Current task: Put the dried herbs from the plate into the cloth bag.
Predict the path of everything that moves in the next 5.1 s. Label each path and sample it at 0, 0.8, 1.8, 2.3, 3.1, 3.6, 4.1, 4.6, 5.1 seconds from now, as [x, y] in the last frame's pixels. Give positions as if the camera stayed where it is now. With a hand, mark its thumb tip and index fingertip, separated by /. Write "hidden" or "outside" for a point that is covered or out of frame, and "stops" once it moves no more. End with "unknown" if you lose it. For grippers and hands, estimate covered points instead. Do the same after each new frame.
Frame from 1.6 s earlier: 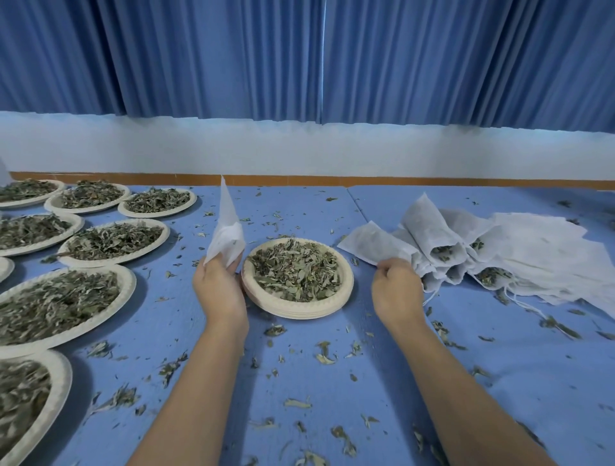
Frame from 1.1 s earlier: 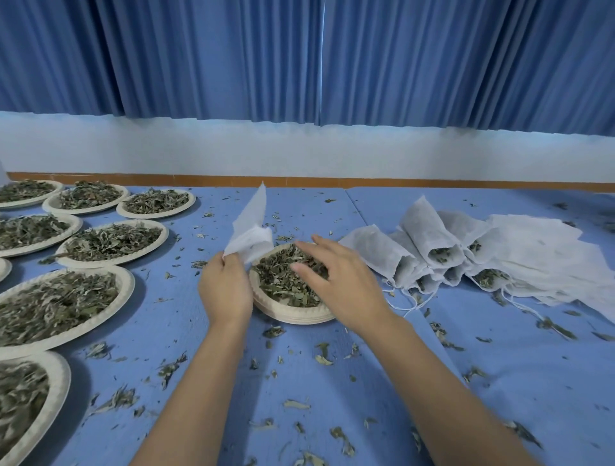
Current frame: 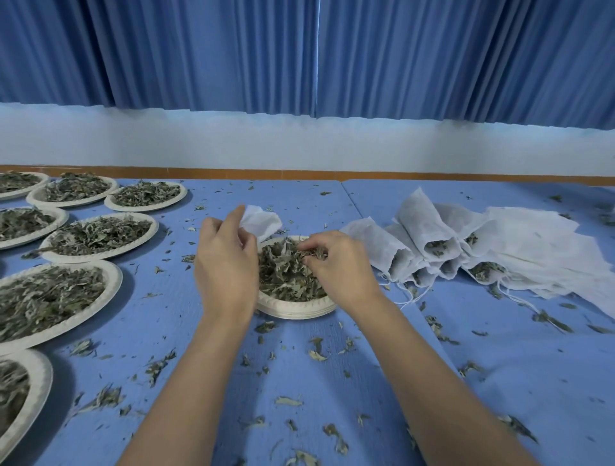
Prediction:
white cloth drawstring bag: [259, 223] [259, 226] [262, 216] [272, 213] [255, 211] [254, 213] [251, 213] [287, 206] [281, 203]
clump of dried herbs: [300, 261] [293, 261] [298, 253] [309, 253] [300, 253] [298, 251] [297, 248] [296, 245] [280, 240]
left hand: [237, 227]/[234, 205] [246, 231]/[246, 217] [286, 227]/[295, 228] [309, 242]/[307, 233] [293, 222]/[299, 223] [286, 219]/[296, 220] [282, 232]/[289, 219] [316, 251]/[314, 225] [292, 239]/[284, 224]
right hand: [307, 254]/[297, 246] [310, 254]/[299, 245] [300, 250]/[295, 239] [316, 246]/[307, 234] [304, 245]/[302, 234] [312, 241]/[306, 227] [306, 239]/[305, 222] [309, 236]/[308, 240] [326, 228]/[311, 229]

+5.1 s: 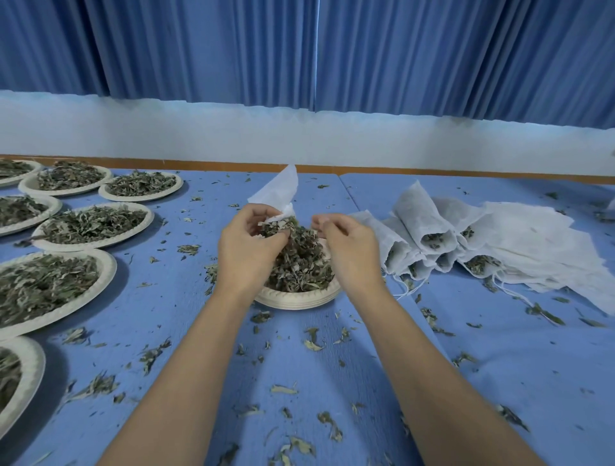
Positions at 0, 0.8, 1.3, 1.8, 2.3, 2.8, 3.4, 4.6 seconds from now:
white cloth drawstring bag: [278, 193] [297, 199] [304, 202] [297, 200] [301, 205] [295, 206] [302, 211] [301, 218]
clump of dried herbs: [277, 231] [289, 232] [302, 232] [296, 232] [292, 229] [290, 228] [301, 225] [300, 224]
left hand: [289, 230]/[281, 214] [286, 221]/[285, 213] [292, 218]/[299, 215] [291, 227]/[292, 222] [296, 223]/[285, 213] [291, 227]/[286, 220] [293, 213]/[289, 197] [283, 220]/[291, 211]
right hand: [323, 219]/[308, 220] [314, 224]/[306, 222] [319, 222]/[312, 221] [316, 225]/[310, 227] [312, 223]/[307, 225] [311, 219]/[306, 223] [315, 220]/[311, 223] [304, 225]/[307, 205]

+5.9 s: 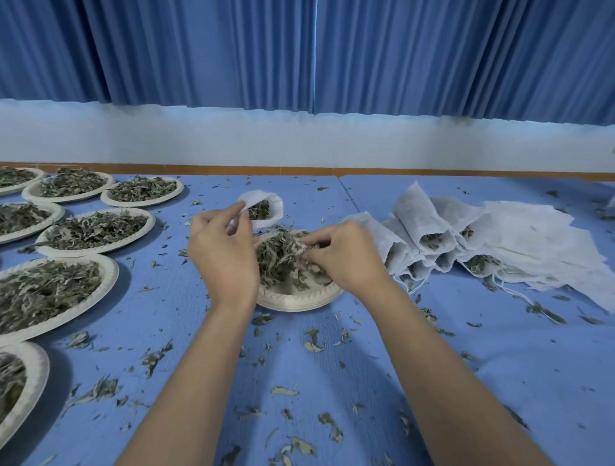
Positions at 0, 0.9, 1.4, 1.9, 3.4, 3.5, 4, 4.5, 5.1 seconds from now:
white cloth drawstring bag: [261, 208] [267, 213] [269, 218] [256, 223] [291, 222] [297, 217] [301, 223] [277, 224] [273, 219]
clump of dried herbs: [286, 254] [305, 254] [311, 254] [301, 240] [295, 232] [301, 231] [301, 228] [288, 224] [274, 219]
left hand: [241, 207]/[237, 196] [303, 229]/[307, 230] [329, 261]/[309, 237] [309, 240]/[289, 238] [279, 220]/[278, 217] [295, 222]/[285, 219] [304, 236]/[295, 222] [246, 223]/[256, 217] [251, 206]/[251, 204]
right hand: [304, 252]/[298, 242] [312, 240]/[297, 234] [316, 245]/[298, 243] [308, 243]/[306, 222] [315, 223]/[307, 224] [319, 219]/[312, 220] [325, 218]/[319, 221] [298, 233]/[291, 234] [279, 252]/[298, 227]

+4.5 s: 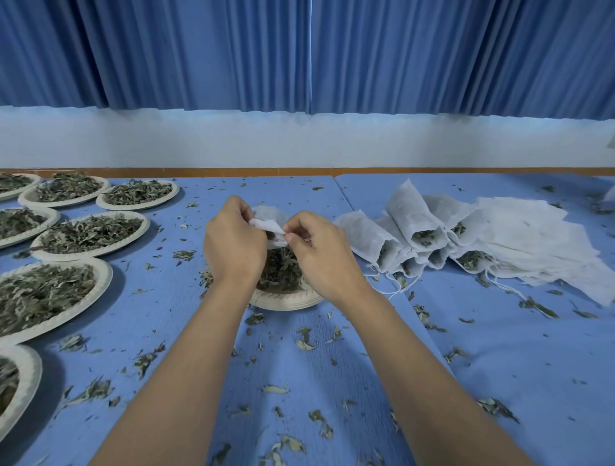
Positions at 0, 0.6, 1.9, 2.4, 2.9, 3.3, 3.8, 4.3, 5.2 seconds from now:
white cloth drawstring bag: [268, 224] [264, 219] [240, 206] [249, 220] [261, 225] [258, 209] [259, 214] [275, 230] [249, 223]
clump of dried herbs: [280, 223] [265, 219] [240, 200] [249, 219] [263, 226] [256, 203] hidden hidden hidden
clump of dried herbs: hidden hidden [271, 259] [267, 268] [268, 270] [283, 254] [293, 251] [297, 255] [297, 246]
left hand: [237, 223]/[247, 217] [242, 207]/[241, 204] [214, 196]/[213, 196] [227, 209]/[227, 216] [243, 217]/[238, 206] [229, 202]/[232, 187] [258, 208]/[256, 212] [285, 238]/[291, 238] [283, 223]/[290, 221]
right hand: [289, 233]/[282, 233] [271, 251]/[291, 227] [258, 260]/[264, 230] [264, 243]/[278, 263] [285, 266]/[281, 269] [302, 240]/[292, 231] [295, 241]/[291, 232] [302, 241]/[294, 238] [293, 235]/[288, 225]

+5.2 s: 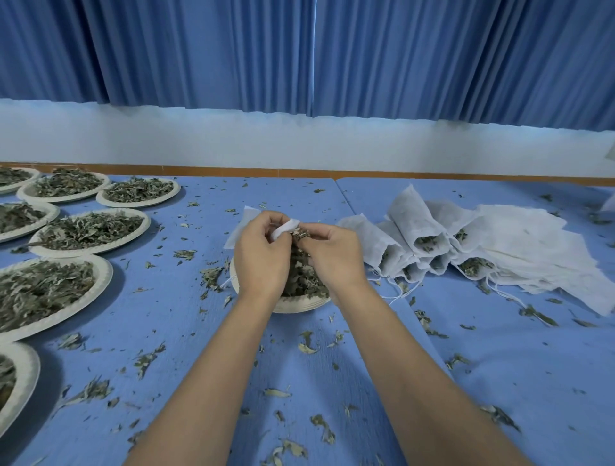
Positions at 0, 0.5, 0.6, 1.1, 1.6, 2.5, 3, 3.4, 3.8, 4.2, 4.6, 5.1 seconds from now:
white cloth drawstring bag: [253, 224] [261, 215] [260, 216] [251, 224] [270, 231] [279, 232] [290, 227] [297, 232] [279, 230] [278, 225] [285, 228] [284, 227]
clump of dried herbs: [300, 248] [302, 245] [300, 243] [304, 238] [288, 240] [289, 246] [298, 242] [303, 241] hidden hidden hidden hidden
left hand: [287, 225]/[294, 223] [313, 255]/[307, 226] [304, 250]/[304, 226] [301, 242]/[296, 226] [289, 237]/[283, 229] [279, 230]/[276, 224] [285, 227]/[285, 222] [308, 244]/[296, 226] [272, 240]/[273, 236] [272, 237]/[270, 232] [295, 235]/[279, 232] [259, 241]/[266, 242]
right hand: [296, 237]/[292, 227] [298, 241]/[309, 235] [295, 242]/[309, 237] [303, 231]/[299, 240] [313, 235]/[313, 259] [297, 237]/[298, 246] [310, 228]/[304, 233] [319, 231]/[311, 235] [296, 236]/[292, 247] [299, 233]/[294, 242] [303, 233]/[298, 237] [297, 240]/[294, 246]

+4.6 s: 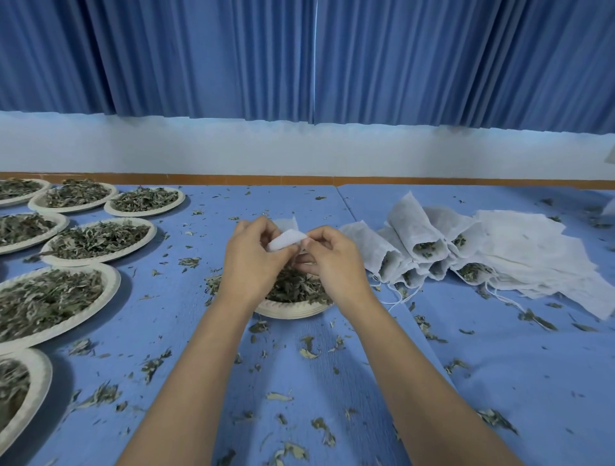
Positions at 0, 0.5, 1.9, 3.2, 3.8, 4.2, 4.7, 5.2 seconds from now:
white cloth drawstring bag: [286, 235] [285, 235] [267, 234] [269, 224] [264, 229] [270, 231] [274, 233] [284, 233]
clump of dried herbs: hidden hidden [285, 272] [286, 256] [296, 258] [300, 258] [296, 251] [305, 253]
left hand: [296, 243]/[281, 240] [261, 249]/[268, 250] [239, 215]/[239, 220] [272, 220]/[275, 232] [291, 241]/[291, 246] [303, 237]/[294, 250] [294, 250]/[283, 249] [301, 247]/[305, 238]
right hand: [304, 240]/[299, 245] [298, 247]/[295, 253] [306, 270]/[311, 286] [290, 256]/[288, 241] [306, 255]/[291, 255] [311, 257]/[290, 246] [302, 255]/[292, 238] [306, 248]/[302, 241]

